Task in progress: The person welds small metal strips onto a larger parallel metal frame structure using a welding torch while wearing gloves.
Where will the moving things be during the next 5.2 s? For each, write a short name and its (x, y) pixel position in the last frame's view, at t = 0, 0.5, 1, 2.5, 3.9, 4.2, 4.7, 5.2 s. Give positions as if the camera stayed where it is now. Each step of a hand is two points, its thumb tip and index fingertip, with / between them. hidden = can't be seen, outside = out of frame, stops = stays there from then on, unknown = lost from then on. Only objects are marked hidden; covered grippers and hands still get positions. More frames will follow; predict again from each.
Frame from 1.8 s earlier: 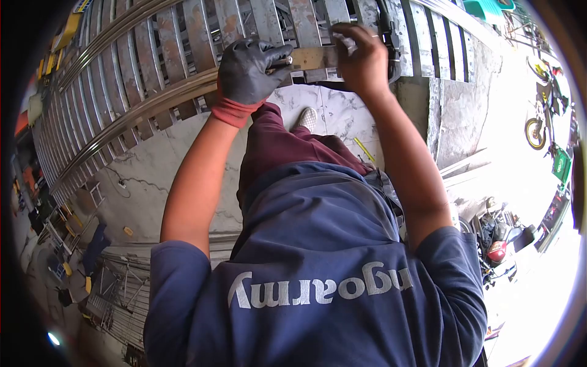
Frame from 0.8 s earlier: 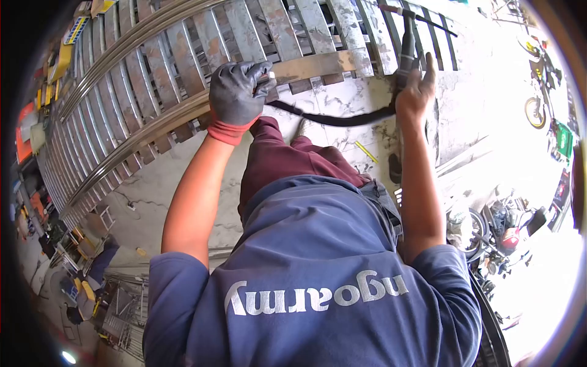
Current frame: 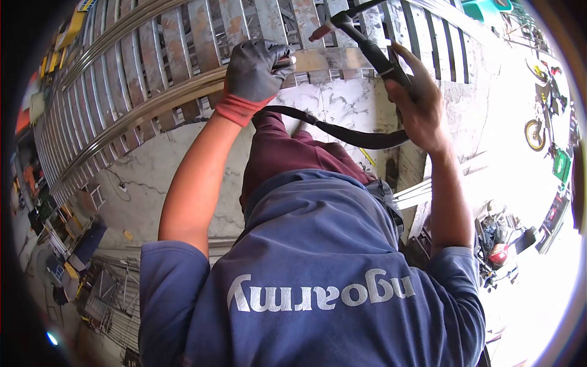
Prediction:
black TIG welding torch: (374, 55) (347, 54) (345, 48) (346, 50) (375, 64) (360, 61) (360, 56) (356, 54)
long round stainless steel tube: (165, 94) (161, 99) (161, 99) (165, 97) (168, 94) (172, 93) (177, 90) (181, 89)
left hand: (291, 62)/(288, 48) (292, 64)/(286, 48) (293, 64)/(287, 49) (287, 64)/(282, 52) (279, 71)/(274, 52) (294, 72)/(287, 52) (303, 66)/(281, 58) (301, 58)/(276, 56)
right hand: (390, 84)/(396, 50) (370, 76)/(367, 42) (369, 65)/(365, 33) (366, 64)/(358, 35) (388, 94)/(394, 60) (380, 85)/(379, 50) (381, 79)/(379, 46) (374, 73)/(375, 41)

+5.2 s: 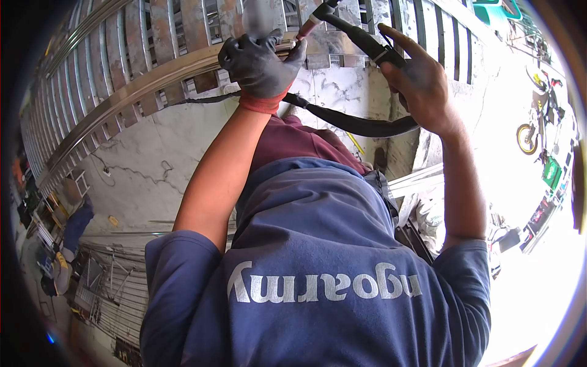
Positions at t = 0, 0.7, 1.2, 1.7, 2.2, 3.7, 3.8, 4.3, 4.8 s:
black TIG welding torch: (365, 42) (373, 28) (376, 37) (382, 38) (331, 3) (342, 9) (339, 8) (341, 10) (347, 10)
long round stainless steel tube: (165, 72) (162, 68) (162, 67) (159, 70) (150, 74) (130, 86) (147, 75) (160, 67) (163, 68)
left hand: (300, 41)/(273, 37) (289, 44)/(285, 31) (289, 46)/(293, 27) (292, 47)/(292, 26) (270, 48)/(271, 29) (305, 56)/(310, 30) (307, 54)/(314, 32) (304, 49)/(311, 34) (312, 51)/(311, 33)
right hand: (383, 65)/(386, 31) (387, 55)/(391, 23) (394, 64)/(396, 30) (388, 69)/(399, 46) (322, 46)/(335, 31) (321, 49)/(329, 39) (321, 49)/(330, 40) (321, 49)/(329, 39) (342, 42)/(360, 28)

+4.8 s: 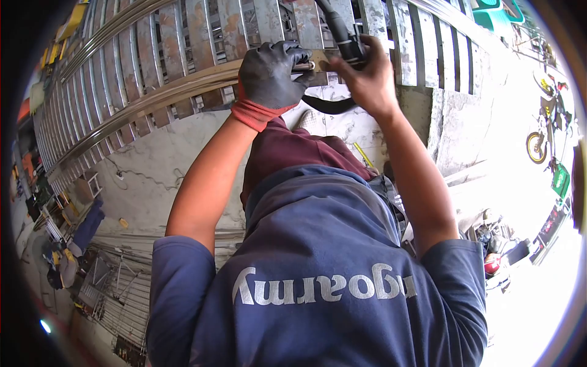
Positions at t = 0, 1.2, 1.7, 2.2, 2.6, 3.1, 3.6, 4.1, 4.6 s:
black TIG welding torch: (338, 29) (372, 56) (371, 55) (371, 54) (386, 48) (404, 76) (403, 77) (391, 61) (367, 53)
long round stainless steel tube: (172, 87) (176, 87) (177, 87) (179, 86) (185, 83) (184, 83) (178, 75) (179, 49) (182, 42)
left hand: (308, 70)/(306, 53) (314, 62)/(301, 59) (314, 63)/(302, 58) (314, 63)/(303, 57) (316, 62)/(306, 53) (285, 69)/(279, 46) (285, 68)/(275, 48) (289, 32)/(278, 16) (275, 31)/(270, 20)
right hand: (335, 61)/(353, 46) (390, 69)/(387, 43) (388, 64)/(384, 41) (388, 66)/(385, 42) (404, 65)/(404, 38) (414, 97)/(421, 72) (413, 100)/(420, 74) (394, 85)/(407, 61) (369, 75)/(384, 56)

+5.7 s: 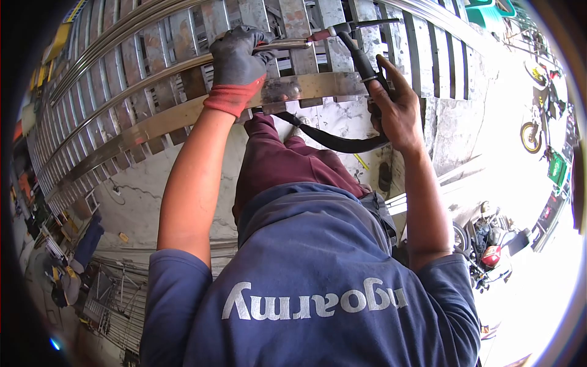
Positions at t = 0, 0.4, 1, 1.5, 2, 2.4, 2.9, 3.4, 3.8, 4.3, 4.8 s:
black TIG welding torch: (362, 63) (362, 61) (362, 60) (362, 60) (364, 58) (364, 53) (390, 50) (388, 52) (388, 54) (365, 43) (365, 42)
right hand: (372, 82)/(379, 59) (372, 81)/(381, 57) (372, 82)/(381, 58) (370, 82)/(379, 56) (375, 79)/(381, 53) (377, 74)/(383, 49) (392, 75)/(407, 49) (392, 76)/(411, 48) (396, 76)/(408, 49) (380, 57)/(381, 29) (381, 57)/(383, 31)

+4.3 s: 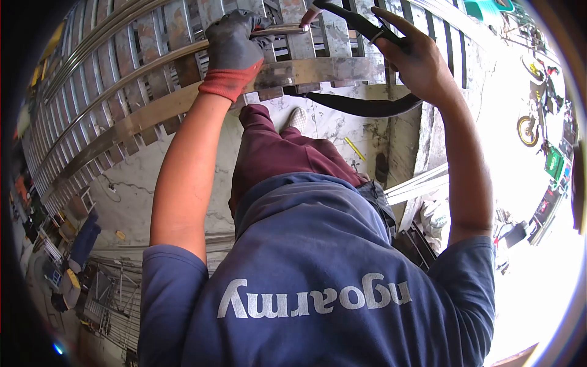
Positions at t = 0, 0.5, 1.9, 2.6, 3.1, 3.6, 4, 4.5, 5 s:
left hand: (268, 32)/(262, 22) (269, 33)/(262, 22) (272, 34)/(263, 26) (274, 37)/(268, 25) (276, 34)/(271, 22) (273, 38)/(272, 27) stops
right hand: (380, 40)/(380, 13) (381, 40)/(382, 15) (385, 44)/(387, 7) (386, 54)/(390, 23) (382, 52)/(384, 20) (380, 54)/(382, 22) (378, 54)/(379, 23) stops

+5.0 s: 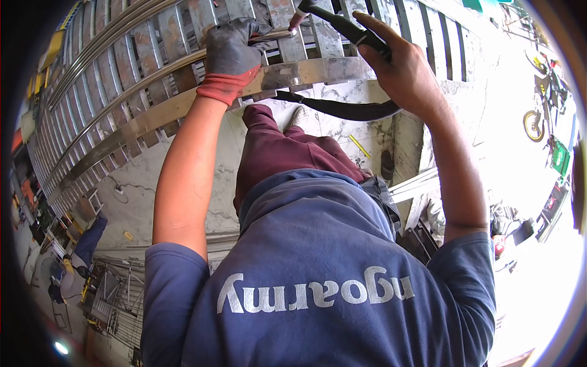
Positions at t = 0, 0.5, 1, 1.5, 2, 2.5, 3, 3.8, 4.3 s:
black TIG welding torch: (349, 30) (353, 26) (368, 42) (429, 50) (439, 48) (361, 26) (360, 26) (394, 17) (383, 30)
long round stainless steel tube: (161, 72) (160, 71) (151, 73) (122, 85) (132, 86) (147, 79) (149, 81) (120, 105) (120, 105)
left hand: (263, 39)/(260, 30) (266, 40)/(262, 29) (266, 42)/(257, 19) (320, 41)/(319, 6) (249, 42)/(250, 29) (260, 47)/(262, 30) (255, 43)/(260, 27) (265, 46)/(243, 17) (177, 116)/(148, 97)
right hand: (364, 48)/(362, 18) (371, 45)/(378, 9) (384, 69)/(398, 34) (444, 80)/(448, 54) (458, 77)/(460, 48) (382, 45)/(379, 14) (380, 44)/(374, 11) (394, 50)/(409, 18) (377, 58)/(407, 27)

